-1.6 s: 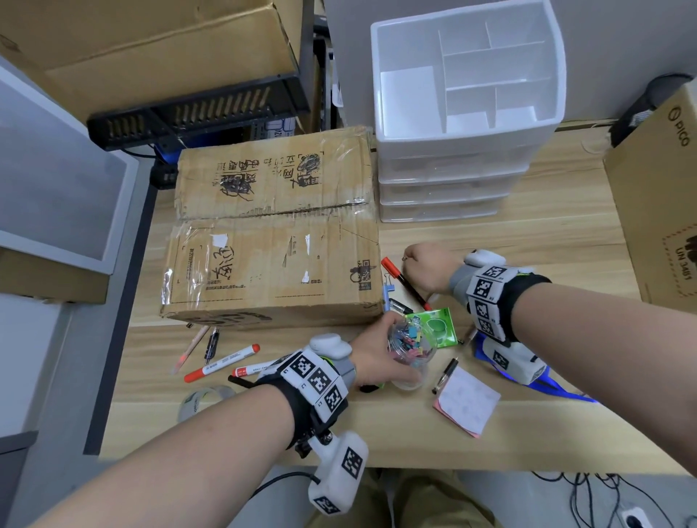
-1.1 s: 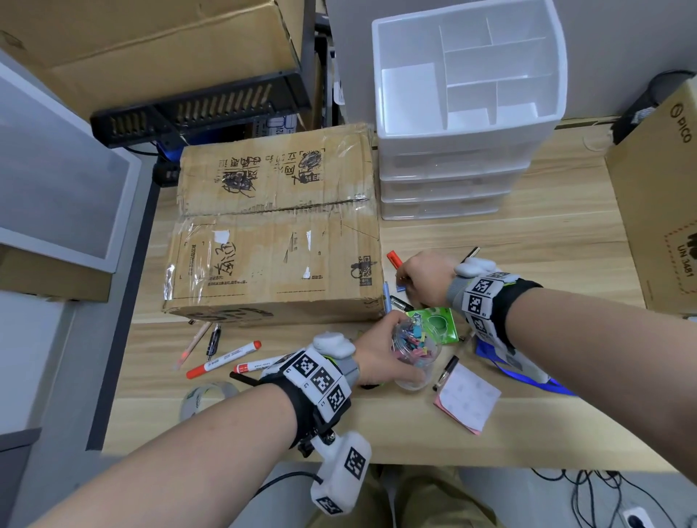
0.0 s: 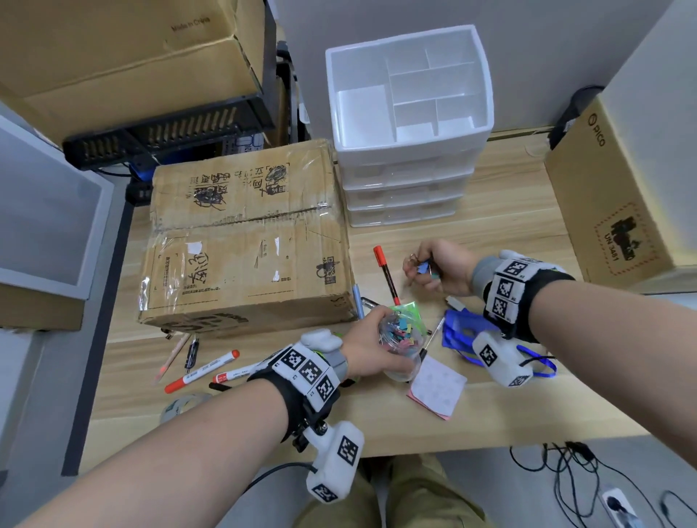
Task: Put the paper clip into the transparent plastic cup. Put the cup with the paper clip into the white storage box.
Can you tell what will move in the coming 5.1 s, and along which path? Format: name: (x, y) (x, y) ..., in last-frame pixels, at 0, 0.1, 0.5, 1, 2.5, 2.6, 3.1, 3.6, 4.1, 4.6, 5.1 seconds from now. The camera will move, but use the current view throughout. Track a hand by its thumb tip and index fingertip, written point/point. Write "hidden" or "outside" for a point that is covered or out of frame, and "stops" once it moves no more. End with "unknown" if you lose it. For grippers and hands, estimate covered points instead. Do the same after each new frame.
transparent plastic cup of clips: (400, 337) (407, 333) (425, 311) (437, 293) (404, 254) (406, 250) (415, 233) (377, 116) (356, 80) (357, 81) (362, 87)
left hand: (414, 365)/(399, 324) (421, 362)/(408, 320) (446, 333)/(424, 297) (467, 317)/(438, 276) (439, 283)/(415, 258) (440, 273)/(419, 256) (462, 251)/(436, 233) (415, 142)/(371, 129) (377, 144)/(353, 115) (358, 133)/(344, 119) (399, 163)/(388, 130)
right hand: (420, 260)/(409, 268) (422, 246)/(416, 262) (431, 226)/(413, 255) (447, 211)/(421, 233) (401, 266)/(400, 239) (391, 244)/(405, 229) (401, 208)/(427, 235) (364, 109)/(393, 92) (347, 93)/(361, 65) (354, 90)/(362, 67) (400, 95)/(388, 83)

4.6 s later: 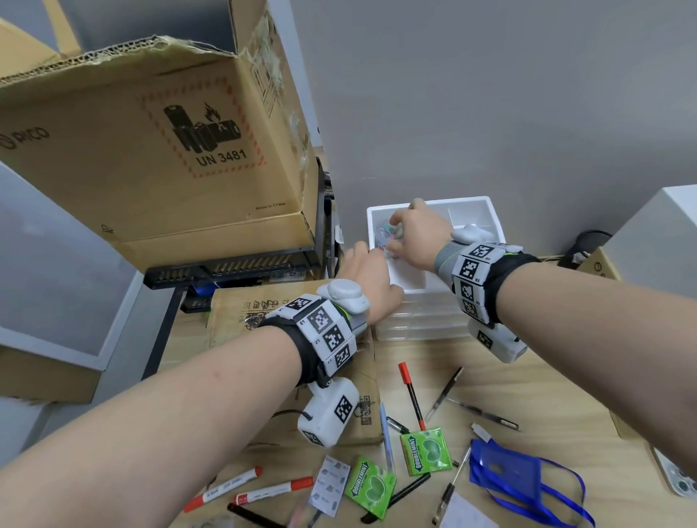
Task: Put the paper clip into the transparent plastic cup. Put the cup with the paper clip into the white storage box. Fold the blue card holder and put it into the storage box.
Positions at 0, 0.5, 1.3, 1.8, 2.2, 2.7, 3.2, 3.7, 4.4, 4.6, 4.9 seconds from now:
blue card holder with lanyard: (505, 470) (505, 470) (505, 470) (506, 471) (494, 417) (470, 361) (459, 368) (468, 357) (443, 363) (449, 351) (461, 330)
left hand: (392, 285)/(379, 270) (428, 320)/(418, 288) (446, 456)/(450, 443) (446, 458)/(449, 436) (468, 402)/(456, 381) (457, 360)/(452, 365) (446, 367)/(441, 348) (454, 378)/(463, 352) (453, 341)/(452, 353) (452, 330)/(456, 339) (458, 322)/(466, 317)
right hand: (387, 243)/(393, 224) (428, 262)/(418, 250) (518, 457)/(514, 444) (514, 469)/(518, 454) (503, 409)/(507, 402) (468, 345)/(461, 336) (457, 353)/(450, 335) (448, 341)/(455, 341) (455, 337)/(454, 341) (454, 338)/(453, 352) (436, 352)/(451, 359)

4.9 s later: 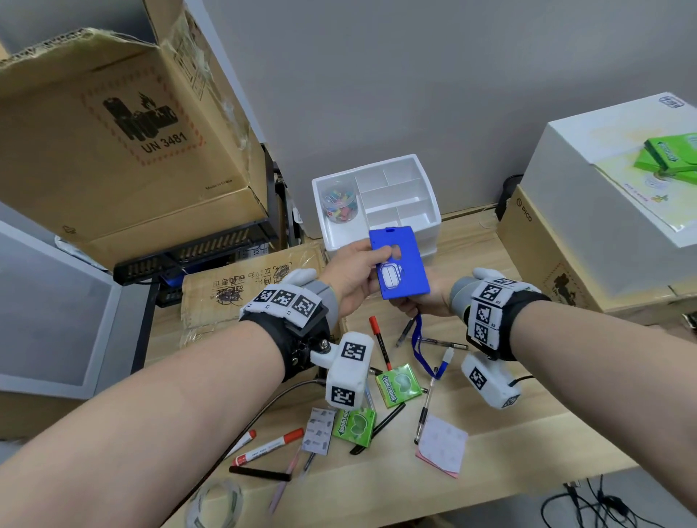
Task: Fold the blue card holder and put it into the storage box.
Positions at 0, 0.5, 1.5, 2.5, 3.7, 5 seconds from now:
blue card holder with lanyard: (399, 262) (369, 241) (364, 289) (337, 242) (365, 270) (373, 275)
left hand: (393, 254)/(400, 249) (359, 236)/(365, 228) (359, 279)/(367, 278) (326, 237)/(333, 232) (362, 270)/(364, 261) (355, 259)/(356, 261)
right hand: (384, 287)/(396, 289) (371, 282)/(372, 293) (376, 242)/(392, 256) (358, 287)/(370, 303) (364, 265)/(380, 250) (369, 263)/(364, 263)

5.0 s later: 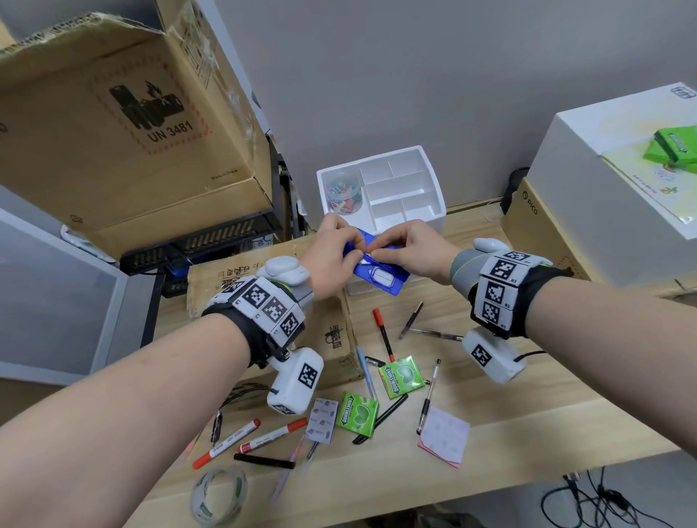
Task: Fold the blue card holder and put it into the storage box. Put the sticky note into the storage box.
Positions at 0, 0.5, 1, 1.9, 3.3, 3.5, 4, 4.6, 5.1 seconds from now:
blue card holder with lanyard: (377, 266) (366, 259) (374, 216) (384, 191) (399, 186) stops
pink-edged sticky note pad: (444, 437) (444, 437) (444, 437) (444, 437) (442, 438) (439, 436) (420, 433) (370, 411) (382, 395)
small white patterned sticky note pack: (321, 420) (321, 420) (321, 420) (321, 420) (321, 420) (321, 420) (321, 424) (324, 412) (373, 396)
left hand: (359, 250)/(360, 252) (355, 253)/(358, 252) (348, 206)/(350, 231) (344, 229)/(346, 235) (374, 431)/(372, 431) (361, 445)/(356, 439) (314, 447)/(309, 446) (331, 424)/(314, 415) (386, 409)/(365, 395)
right hand: (373, 254)/(368, 253) (372, 283)/(368, 248) (386, 213)/(380, 211) (402, 181)/(393, 185) (438, 450)/(458, 418) (440, 449)/(451, 411) (418, 413)/(412, 412) (370, 395)/(366, 396) (385, 375)/(381, 381)

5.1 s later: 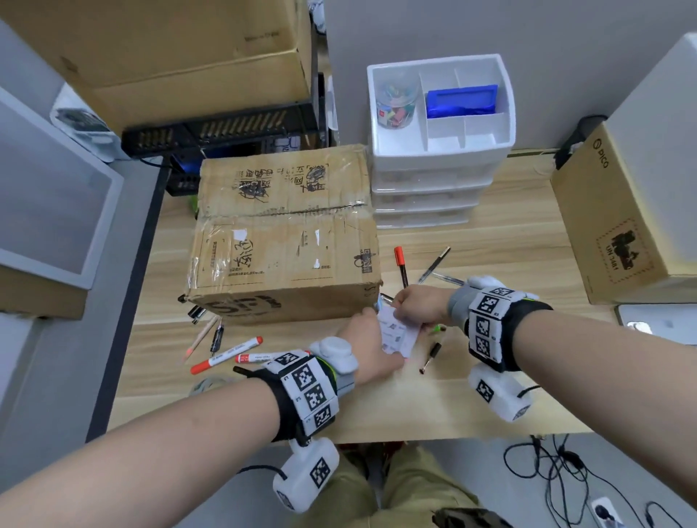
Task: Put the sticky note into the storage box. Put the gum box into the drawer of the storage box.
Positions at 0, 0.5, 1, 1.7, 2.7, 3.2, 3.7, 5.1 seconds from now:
pink-edged sticky note pad: (401, 332) (475, 262) (407, 105) (391, 136) (384, 138) (384, 138) (384, 138) hidden
small white patterned sticky note pack: (392, 332) (465, 260) (413, 120) (399, 140) (407, 137) stops
green gum box: (438, 328) (438, 328) (438, 328) (438, 328) (438, 328) (413, 321) (415, 325) (452, 221)
green gum box: (365, 348) (365, 348) (365, 348) (365, 348) (365, 348) (361, 331) (383, 355) (430, 207)
left hand: (404, 346)/(381, 330) (487, 272)/(466, 246) (396, 142)/(374, 118) (388, 149)/(381, 134) (429, 290)/(435, 283) (360, 371)/(379, 346) (375, 371)/(377, 341) (413, 162)/(402, 140)
right hand: (405, 314)/(400, 319) (465, 259)/(445, 255) (434, 95)/(414, 90) (409, 117)/(400, 121) (435, 244)/(428, 226) (430, 336)/(414, 302) (423, 350)/(416, 315) (439, 214)/(437, 212)

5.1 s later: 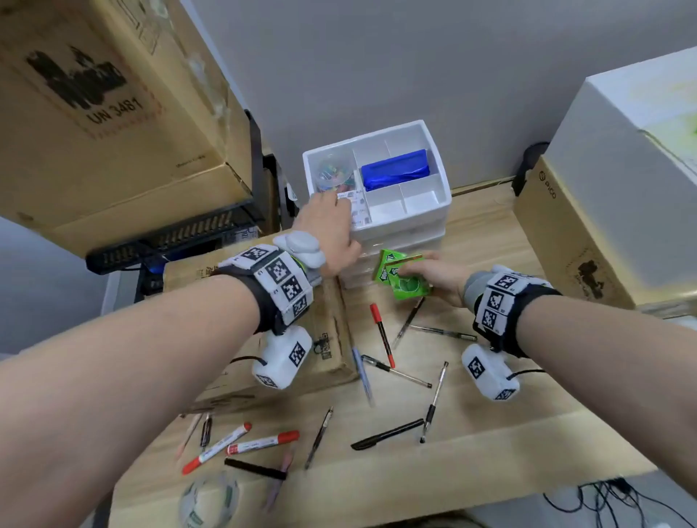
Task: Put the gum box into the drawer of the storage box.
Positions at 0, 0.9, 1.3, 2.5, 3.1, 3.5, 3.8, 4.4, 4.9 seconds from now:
green gum box: (408, 284) (397, 308) (405, 321) (367, 285) (397, 276) (395, 275) (394, 274) (394, 274) hidden
green gum box: (390, 267) (377, 290) (383, 303) (352, 282) (358, 285) (358, 285) (358, 285) (358, 285) hidden
clear plastic drawer: (370, 277) (393, 273) (394, 280) (384, 285) (384, 285) (384, 285) (384, 285) (389, 283) (382, 272)
left hand: (355, 238)/(343, 217) (333, 239)/(339, 234) (333, 238)/(339, 235) (330, 238)/(337, 235) (331, 239)/(337, 236) (332, 239)/(337, 236) (333, 240)/(337, 236) (332, 243)/(337, 240) (331, 244)/(334, 249)
right hand: (398, 275)/(397, 271) (383, 295)/(387, 297) (392, 309)/(392, 310) (372, 272)/(384, 278) (413, 276)/(401, 251) (379, 282)/(381, 284) (351, 307)/(354, 291) (380, 323)/(383, 320) (374, 298)/(368, 265)

